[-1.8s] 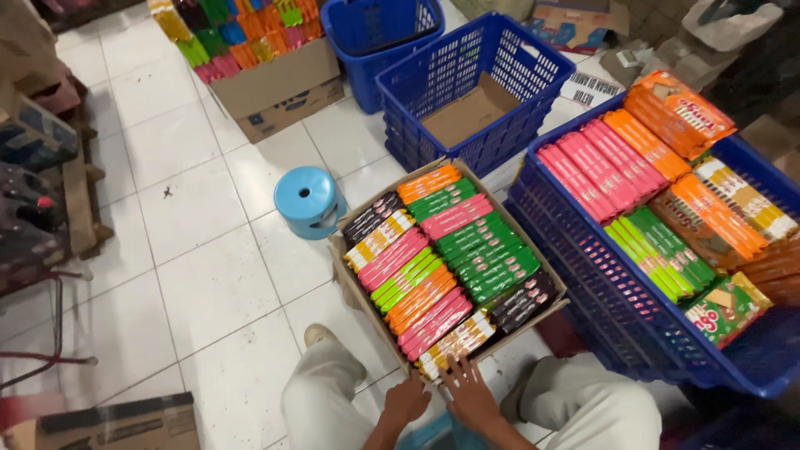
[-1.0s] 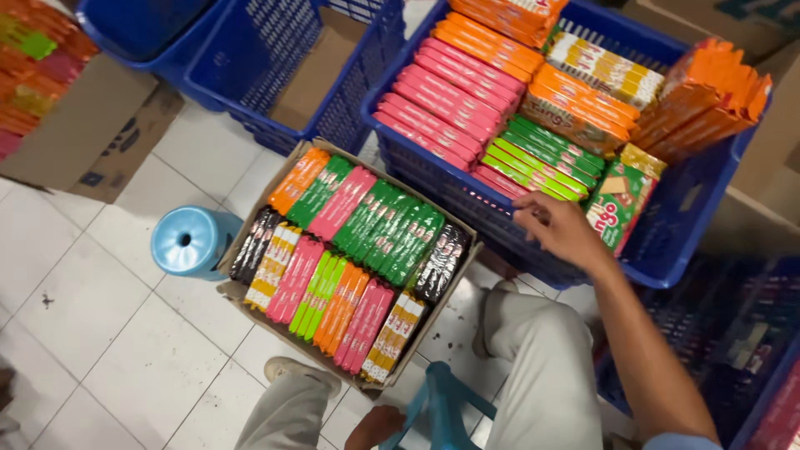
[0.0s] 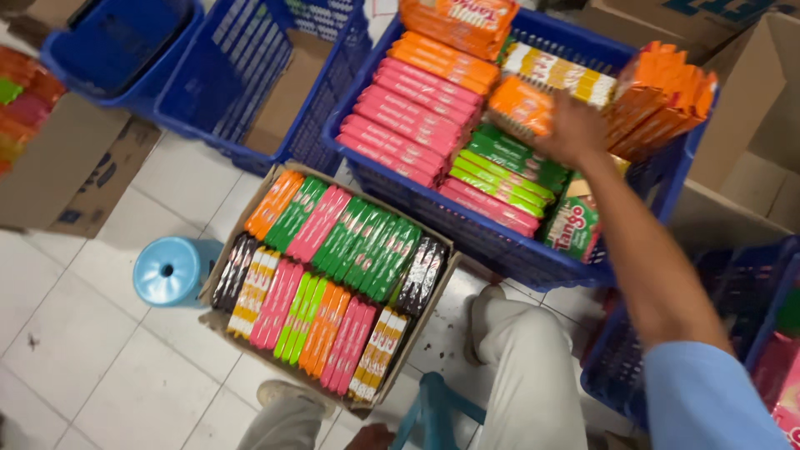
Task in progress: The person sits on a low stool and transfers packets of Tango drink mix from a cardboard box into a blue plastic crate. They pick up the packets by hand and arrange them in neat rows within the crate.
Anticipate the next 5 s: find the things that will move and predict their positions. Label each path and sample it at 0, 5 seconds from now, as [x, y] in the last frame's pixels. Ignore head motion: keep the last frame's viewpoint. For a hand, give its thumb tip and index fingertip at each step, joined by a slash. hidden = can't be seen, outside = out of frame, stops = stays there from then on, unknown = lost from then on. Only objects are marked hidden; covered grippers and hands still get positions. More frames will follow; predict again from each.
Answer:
bunch of orange Tango packets: [538, 112] [256, 205]
bunch of yellow-white Tango packets: [559, 75] [503, 193]
left hand: [395, 438]/[391, 424] [427, 436]/[417, 442]
right hand: [532, 144]/[559, 108] [545, 217]/[549, 180]

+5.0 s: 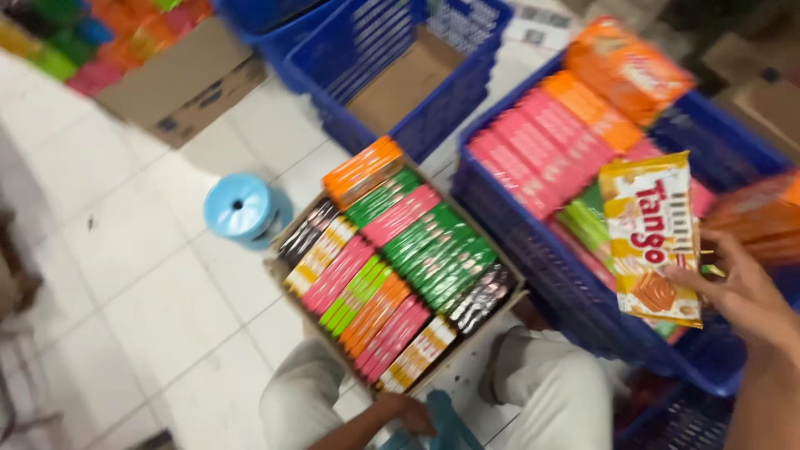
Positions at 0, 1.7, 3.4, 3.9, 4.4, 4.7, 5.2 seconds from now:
bunch of yellow-white Tango packets: [650, 238] [384, 189] [383, 174] stops
bunch of orange Tango packets: hidden hidden [756, 194] [645, 233] [617, 227] [619, 225] [455, 224]
right hand: [670, 276]/[684, 241] [391, 224]/[367, 186] [737, 209]/[794, 159] [597, 258]/[589, 194] [613, 257]/[615, 219] [619, 257]/[633, 189] [461, 250]/[445, 212]

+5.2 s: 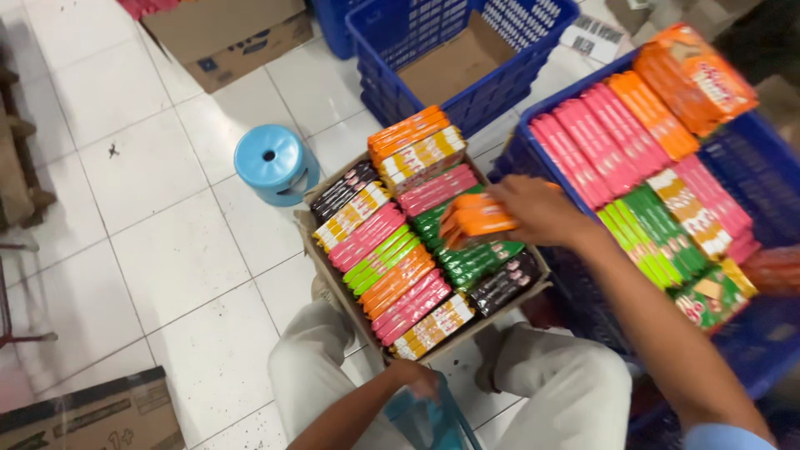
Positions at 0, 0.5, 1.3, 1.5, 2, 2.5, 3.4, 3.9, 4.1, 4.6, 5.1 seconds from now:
bunch of orange Tango packets: [494, 214] [439, 183] [439, 179] [439, 179] [440, 170] stops
bunch of orange Tango packets: [775, 269] [775, 269] [775, 269] [775, 269] [775, 269] [775, 269] outside outside outside [688, 209] [468, 236]
left hand: [449, 413]/[424, 405] [453, 409]/[441, 407] [448, 405]/[440, 398] [448, 400]/[432, 403] [593, 426]/[614, 391] [547, 421]/[553, 385] unknown
right hand: [495, 240]/[486, 200] [440, 189]/[417, 180] [450, 196]/[426, 169] [444, 206]/[424, 169] [444, 276]/[438, 265] [477, 300]/[476, 289] [797, 245]/outside outside outside [771, 202]/[780, 205] [455, 259]/[449, 222]

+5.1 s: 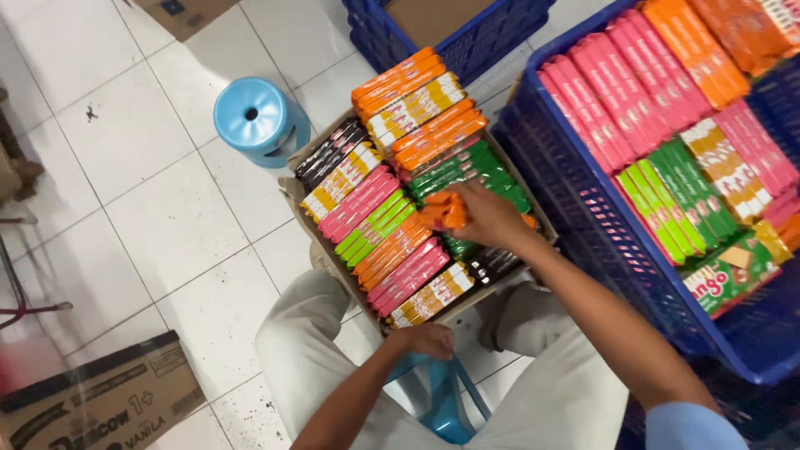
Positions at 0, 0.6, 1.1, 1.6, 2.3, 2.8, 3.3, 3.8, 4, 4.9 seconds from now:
bunch of orange Tango packets: [469, 212] [462, 167] [452, 164] stops
bunch of green Tango packets: [731, 270] [731, 270] [731, 270] [731, 270] [712, 283] [702, 269] [736, 265] [634, 239] [486, 237] [468, 194]
left hand: [457, 365]/[456, 361] [452, 369]/[445, 360] [453, 372]/[438, 368] [456, 365]/[435, 363] [440, 366]/[422, 358] [427, 355]/[416, 350] [425, 360]/[417, 352] [433, 353]/[424, 344] [445, 356]/[436, 344] [450, 363]/[439, 359]
right hand: [454, 239]/[447, 197] [459, 212]/[448, 172] [475, 182]/[454, 169] [492, 208]/[492, 204] [715, 248]/[720, 228] [710, 258]/[723, 239] [735, 279]/[763, 220] [625, 274]/[668, 196] [484, 271]/[479, 217] [460, 229]/[449, 193]

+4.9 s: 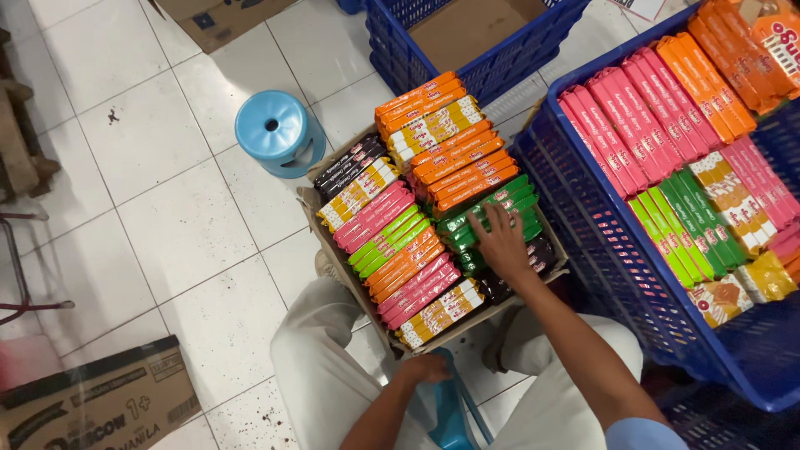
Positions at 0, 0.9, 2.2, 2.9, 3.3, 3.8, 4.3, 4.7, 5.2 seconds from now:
bunch of yellow-white Tango packets: [720, 300] [720, 300] [662, 302] [688, 302] [729, 295] [693, 281] [515, 250] [491, 243] [505, 237]
left hand: [459, 381]/[447, 376] [452, 375]/[437, 367] [446, 371]/[433, 376] [442, 366]/[432, 368] [450, 372]/[434, 371] [457, 364]/[449, 368] [466, 360]/[460, 357] [463, 363]/[456, 361] [464, 368]/[457, 367]
right hand: [477, 246]/[468, 210] [521, 274]/[517, 260] [669, 294]/[707, 273] [713, 307]/[729, 287] [717, 319]/[758, 294] [696, 334]/[751, 260] [465, 273]/[462, 262] [460, 278]/[433, 253] [505, 256]/[495, 230]

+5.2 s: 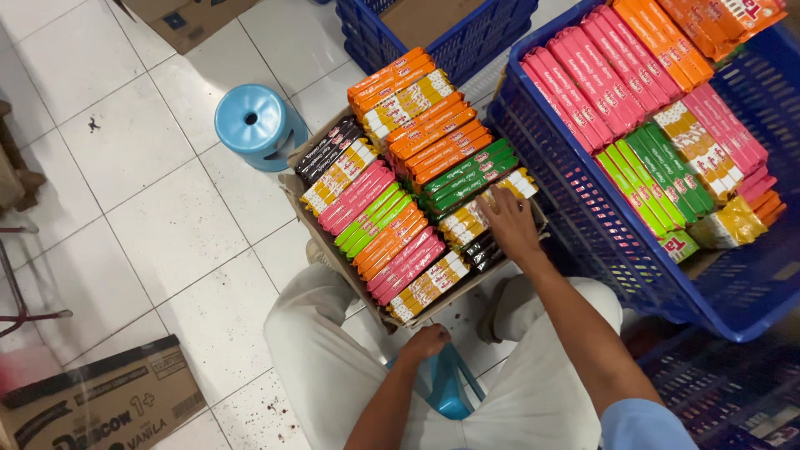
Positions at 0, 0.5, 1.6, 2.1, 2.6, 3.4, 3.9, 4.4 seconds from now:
bunch of yellow-white Tango packets: [488, 207] [483, 204] [475, 194] stops
bunch of yellow-white Tango packets: [699, 150] [699, 150] [687, 136] [680, 136] [729, 134] [528, 248] [494, 234] [497, 224]
right hand: [489, 226]/[477, 201] [488, 222]/[476, 195] [699, 164]/[703, 177] [682, 167]/[740, 169] [718, 167]/[776, 136] [517, 261]/[556, 275] [447, 271]/[489, 250] [458, 276]/[488, 241]

